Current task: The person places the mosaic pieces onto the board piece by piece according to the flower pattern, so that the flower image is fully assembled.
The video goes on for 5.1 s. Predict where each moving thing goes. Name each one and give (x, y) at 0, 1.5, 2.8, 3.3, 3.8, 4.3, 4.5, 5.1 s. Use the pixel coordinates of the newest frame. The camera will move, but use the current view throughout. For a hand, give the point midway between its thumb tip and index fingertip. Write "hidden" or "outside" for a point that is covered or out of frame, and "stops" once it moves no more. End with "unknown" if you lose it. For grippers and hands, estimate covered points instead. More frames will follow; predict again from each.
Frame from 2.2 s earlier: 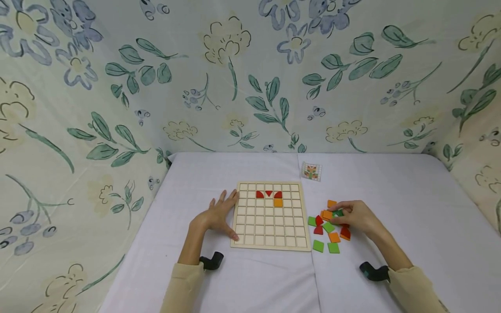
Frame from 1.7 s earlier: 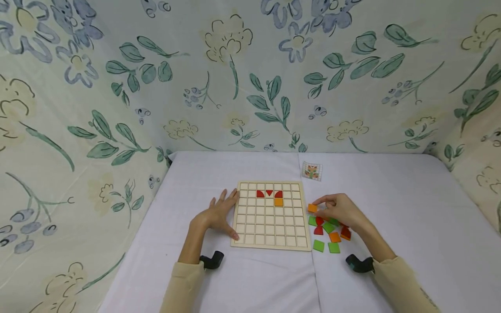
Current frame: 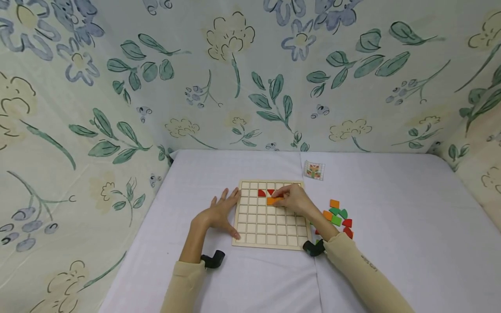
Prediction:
orange square tile: (334, 203) (334, 203) (328, 200) (327, 200) (320, 198) (283, 200) (271, 200) (265, 200)
right hand: (276, 202) (340, 201) (336, 201) (336, 202) (329, 199) (290, 201) (278, 202) (270, 202)

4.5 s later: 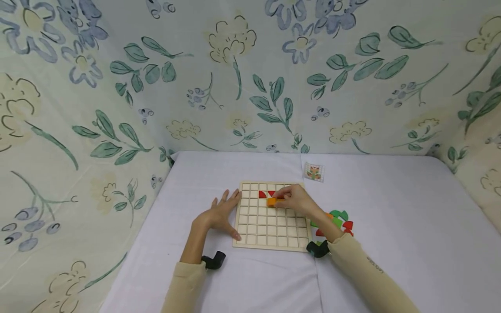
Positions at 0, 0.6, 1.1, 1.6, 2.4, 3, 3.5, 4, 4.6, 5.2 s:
orange square tile: (328, 217) (328, 217) (328, 217) (328, 217) (328, 217) (328, 218) (327, 216) (325, 212) (322, 210) (318, 205)
right hand: (278, 203) (271, 203) (269, 203) (268, 204) (313, 203) (333, 216) (332, 215) (331, 212) (331, 213) (325, 208)

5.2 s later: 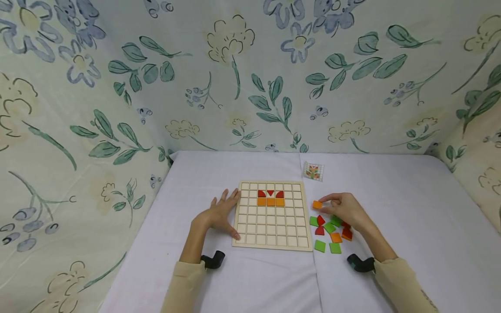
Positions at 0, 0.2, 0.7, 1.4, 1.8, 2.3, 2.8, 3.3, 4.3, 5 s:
orange square tile: (317, 204) (303, 205) (274, 209) stops
right hand: (324, 207) (310, 206) (280, 211) (278, 212) (276, 212) (288, 206) (324, 209) (346, 214) stops

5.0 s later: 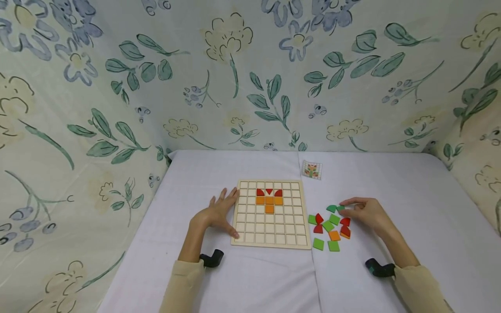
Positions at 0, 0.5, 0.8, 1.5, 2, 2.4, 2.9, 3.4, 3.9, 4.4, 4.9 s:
dark green quarter-circle tile: (341, 210) (343, 210) (342, 211) (343, 211) (338, 207) (306, 205) (282, 210) stops
right hand: (346, 209) (347, 212) (346, 212) (347, 212) (339, 209) (309, 207) (284, 211) (283, 210) (282, 209) (299, 202) (334, 205)

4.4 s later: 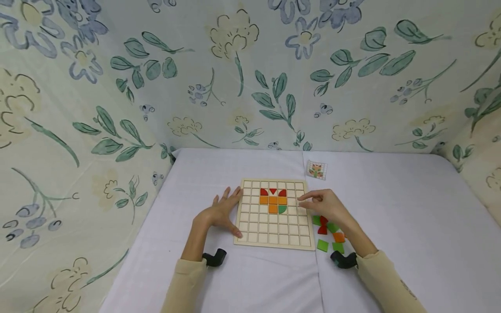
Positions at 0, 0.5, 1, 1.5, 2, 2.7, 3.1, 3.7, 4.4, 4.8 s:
dark green quarter-circle tile: (336, 210) (336, 210) (336, 209) (336, 206) (333, 204) (333, 205) (332, 205) (296, 204) (264, 209) (264, 209)
right hand: (304, 203) (339, 206) (344, 212) (347, 208) (339, 207) (341, 207) (340, 207) (303, 206) (270, 213) (269, 212)

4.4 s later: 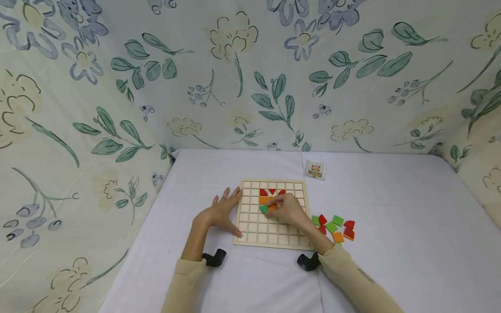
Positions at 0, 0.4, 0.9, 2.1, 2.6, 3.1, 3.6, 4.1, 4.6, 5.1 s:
light green square tile: (338, 221) (338, 221) (338, 221) (338, 221) (338, 221) (338, 219) (336, 217) (336, 215) (334, 215) (328, 210)
right hand: (270, 213) (269, 212) (269, 210) (311, 203) (338, 214) (344, 221) (344, 217) (344, 218) (341, 218) (334, 212)

